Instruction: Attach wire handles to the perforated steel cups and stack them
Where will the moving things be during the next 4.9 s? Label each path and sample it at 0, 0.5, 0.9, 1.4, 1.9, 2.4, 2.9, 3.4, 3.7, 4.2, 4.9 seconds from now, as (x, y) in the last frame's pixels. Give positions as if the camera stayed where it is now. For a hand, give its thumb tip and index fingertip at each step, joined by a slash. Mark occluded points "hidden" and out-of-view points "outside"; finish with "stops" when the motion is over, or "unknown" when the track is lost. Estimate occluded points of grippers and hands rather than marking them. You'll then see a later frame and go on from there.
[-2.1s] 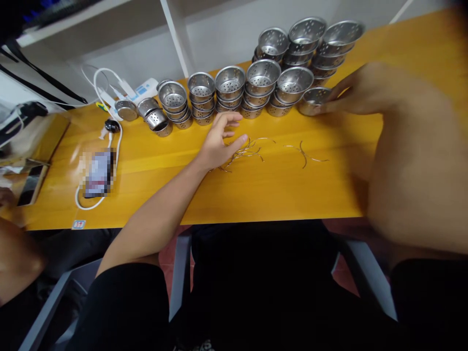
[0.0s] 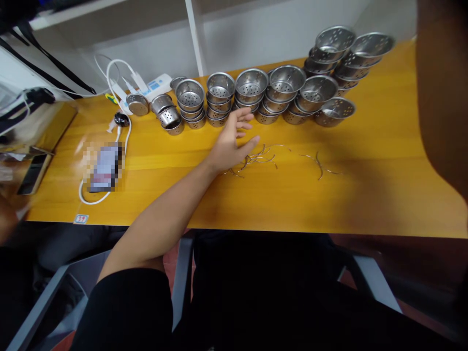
perforated steel cup: hidden (259, 131) (255, 133) (252, 136) (246, 131) (234, 121) (230, 120) (230, 117) (241, 115) (246, 123) (242, 118)
perforated steel cup: hidden (251, 138) (250, 141) (249, 146) (241, 141) (228, 133) (224, 131) hidden hidden hidden hidden
perforated steel cup: hidden (278, 125) (270, 129) (276, 129) (277, 123) (273, 130) (257, 132) stops
curved wire handle: hidden hidden hidden hidden hidden hidden hidden hidden (255, 159) (264, 145) (277, 115)
left hand: (253, 138)/(250, 110) (267, 153)/(259, 115) (262, 154)/(259, 120) (263, 160)/(258, 121) (258, 149)/(253, 114) (241, 140)/(229, 113) (235, 138)/(225, 113) (237, 128)/(223, 109) (249, 133)/(234, 98) (256, 140)/(244, 102) (253, 133)/(239, 94)

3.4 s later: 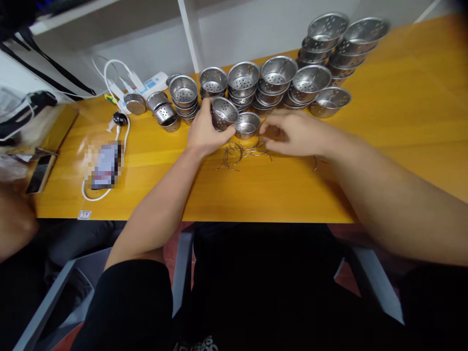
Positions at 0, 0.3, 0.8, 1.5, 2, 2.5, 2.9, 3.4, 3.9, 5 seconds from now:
perforated steel cup: (224, 113) (234, 111) (240, 118) (236, 113) (244, 121) (247, 124) (248, 126) (243, 126) (244, 126) (243, 123)
curved wire handle: hidden (250, 153) (258, 139) (268, 108) (264, 111) (261, 114) (260, 114) (245, 134) (244, 131) (259, 117)
left hand: (232, 123)/(218, 105) (243, 128)/(227, 93) (250, 135)/(236, 97) (247, 127)/(231, 89) (254, 138)/(242, 103) (258, 151)/(244, 103) (259, 149)/(248, 106) (254, 149)/(246, 110) (258, 144)/(246, 111) (254, 141)/(244, 105)
right hand: (254, 147)/(256, 138) (256, 154)/(255, 157) (256, 143)/(259, 144) (255, 113)/(262, 112) (247, 116)/(257, 115) (247, 117)/(256, 118) (249, 116)/(254, 115) (250, 143)/(257, 129) (241, 141)/(255, 132) (245, 137)/(252, 121)

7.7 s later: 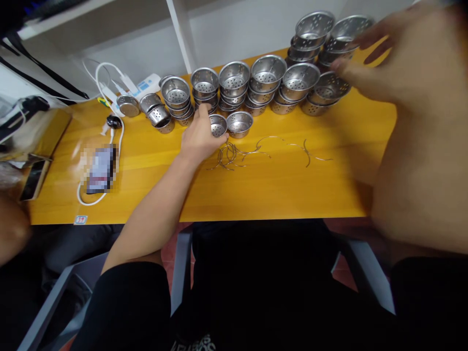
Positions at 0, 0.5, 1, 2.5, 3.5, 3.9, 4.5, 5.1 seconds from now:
perforated steel cup: (216, 126) (229, 121) (231, 123) (222, 114) (231, 118) (230, 122) (233, 123) (236, 122)
curved wire handle: (273, 137) (273, 137) (263, 126) (255, 108) (264, 98) (264, 102) (257, 106) (255, 111)
left hand: (225, 136)/(213, 106) (238, 138)/(227, 105) (239, 139)/(230, 108) (236, 132)/(215, 98) (240, 134)/(229, 100) (242, 136)/(229, 104) (247, 138)/(234, 107) (248, 136)/(236, 105)

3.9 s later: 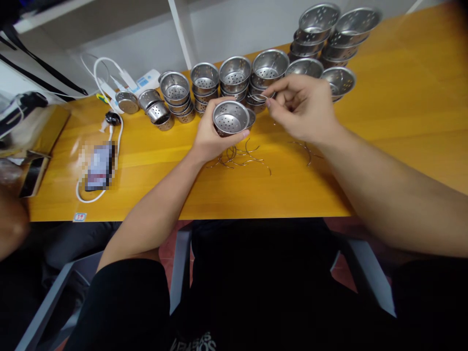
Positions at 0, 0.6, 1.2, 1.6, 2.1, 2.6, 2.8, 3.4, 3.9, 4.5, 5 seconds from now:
perforated steel cup: (230, 119) (233, 119) (236, 118) (238, 120) (239, 121) (234, 121) (238, 124) (237, 121) (238, 118) (237, 119) (243, 121)
curved wire handle: (265, 98) (257, 102) (255, 108) (253, 110) (252, 110) (254, 114) (240, 130) (238, 129) (248, 109) hidden hidden
left hand: (242, 133)/(229, 101) (247, 136)/(234, 103) (248, 133)/(236, 101) (252, 141)/(240, 101) (254, 144)/(240, 104) (246, 137)/(242, 110) (249, 138)/(243, 106) (248, 135)/(242, 106) (246, 134)/(237, 102) (248, 129)/(237, 100) (253, 137)/(239, 98)
right hand: (260, 104)/(258, 103) (248, 111)/(251, 108) (242, 113)/(248, 111) (237, 113)/(246, 114) (236, 115)/(245, 113) (246, 126)/(245, 123) (247, 136)/(253, 126) (241, 139)/(251, 127) (247, 114)/(247, 109) (242, 142)/(235, 131) (235, 147)/(235, 108)

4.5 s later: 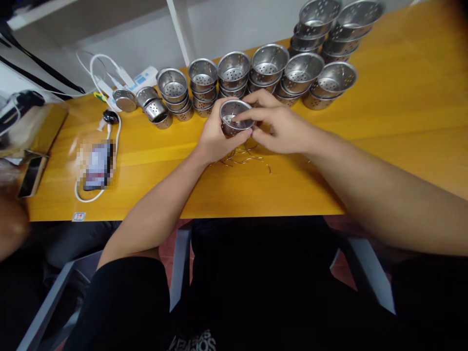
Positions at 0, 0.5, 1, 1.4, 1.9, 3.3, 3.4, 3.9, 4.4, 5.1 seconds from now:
perforated steel cup: (236, 117) (242, 118) (280, 84) (311, 56) stops
perforated steel cup: (243, 117) (243, 117) (243, 117) (243, 117) (240, 118) (230, 118) (231, 119) (231, 121) (229, 120) (226, 117)
left hand: (248, 126)/(236, 97) (252, 135)/(237, 95) (242, 125)/(230, 86) (243, 125)/(231, 91) (240, 132)/(239, 113) (239, 128)/(223, 96) (239, 129)/(224, 97) (241, 129)/(230, 99) (240, 128)/(226, 99) (240, 125)/(225, 97)
right hand: (241, 140)/(234, 128) (234, 145)/(233, 105) unknown

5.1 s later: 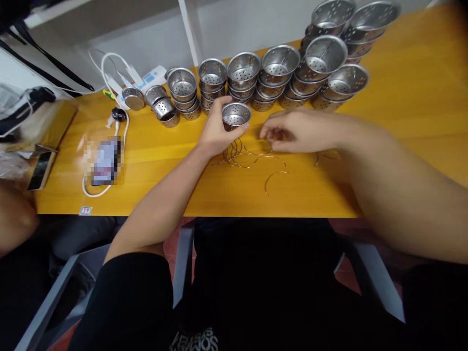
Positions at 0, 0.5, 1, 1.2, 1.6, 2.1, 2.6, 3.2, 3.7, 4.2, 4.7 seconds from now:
perforated steel cup: (236, 116) (236, 117) (237, 117) (236, 116) (236, 114) (239, 115) (241, 112) (241, 114) (239, 115) (246, 116) (251, 120)
curved wire handle: (271, 176) (263, 178) (256, 168) (257, 168) (261, 152) (269, 115) (271, 112) (269, 104) (274, 106) (266, 113) (264, 104)
left hand: (246, 125)/(233, 97) (244, 126)/(233, 100) (242, 128)/(230, 98) (243, 128)/(228, 98) (245, 128)/(230, 98) (246, 126)/(233, 93) (251, 125)/(240, 96) (251, 125)/(239, 92) (251, 128)/(241, 98) (253, 129)/(246, 99) (263, 139)/(251, 101)
right hand: (271, 145)/(262, 143) (274, 174)/(276, 176) (269, 164)/(268, 166) (267, 166)/(268, 167) (261, 154)/(263, 147) (251, 118)/(260, 111) (252, 112)/(260, 107) (254, 115)/(266, 110) (254, 106)/(274, 103) (247, 115)/(256, 113) (247, 113)/(249, 109)

